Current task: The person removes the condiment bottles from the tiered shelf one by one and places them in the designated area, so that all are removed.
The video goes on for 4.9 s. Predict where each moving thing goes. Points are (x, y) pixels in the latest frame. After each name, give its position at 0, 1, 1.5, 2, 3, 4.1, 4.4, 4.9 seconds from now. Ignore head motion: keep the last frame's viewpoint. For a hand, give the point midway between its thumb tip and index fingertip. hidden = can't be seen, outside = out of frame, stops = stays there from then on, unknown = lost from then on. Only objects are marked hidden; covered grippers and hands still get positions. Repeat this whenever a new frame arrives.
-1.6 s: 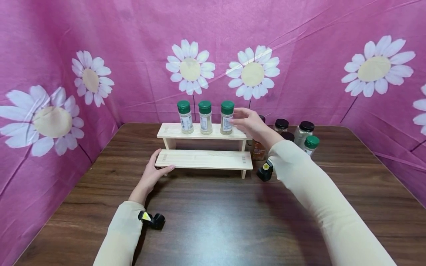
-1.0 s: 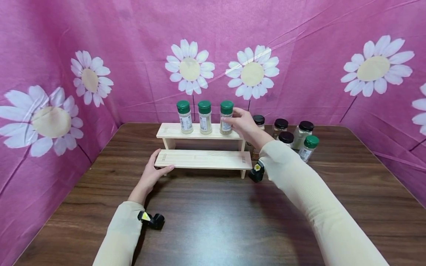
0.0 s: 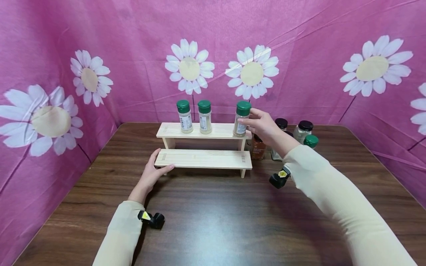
green-capped spice bottle with tan powder: (242, 119) (261, 140) (266, 149) (265, 156) (263, 161) stops
right hand: (243, 115) (264, 135) (269, 147) (270, 154) (267, 161) (270, 134) (266, 122) (252, 110)

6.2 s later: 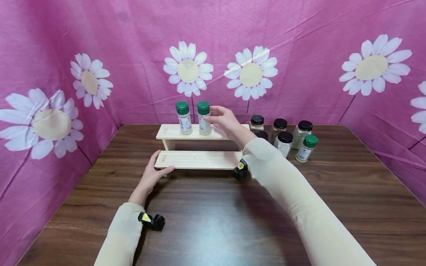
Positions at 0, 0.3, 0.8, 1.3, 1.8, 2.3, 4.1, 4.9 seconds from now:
green-capped spice bottle with pale powder: (204, 118) (204, 119) (205, 118) (210, 115) (225, 111) (244, 111) (291, 150) (288, 160)
right hand: (209, 112) (206, 112) (205, 112) (211, 109) (226, 105) (245, 105) (298, 147) (295, 158)

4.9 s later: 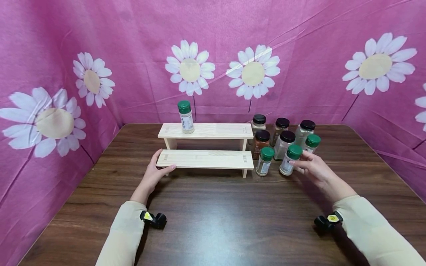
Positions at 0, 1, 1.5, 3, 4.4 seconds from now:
right hand: (297, 158) (297, 157) (297, 143) (231, 109) (190, 114)

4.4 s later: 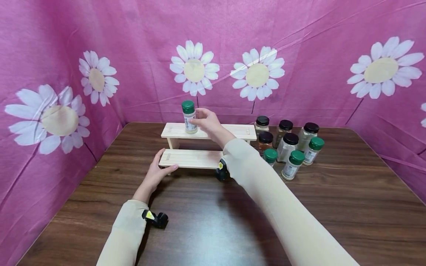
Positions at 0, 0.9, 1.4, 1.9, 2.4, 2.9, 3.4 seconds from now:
green-capped spice bottle with white printed label: (190, 117) (190, 118) (199, 115) (217, 111) (239, 109) (261, 109) (290, 111)
right hand: (194, 114) (191, 113) (200, 110) (220, 107) (242, 105) (265, 104) (296, 106)

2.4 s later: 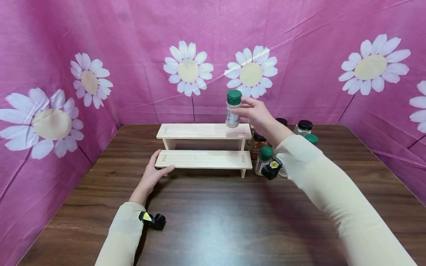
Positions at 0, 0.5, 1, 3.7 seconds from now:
green-capped spice bottle with white printed label: (233, 109) (254, 108) (283, 109) (315, 166)
right hand: (236, 104) (258, 103) (288, 104) (324, 165)

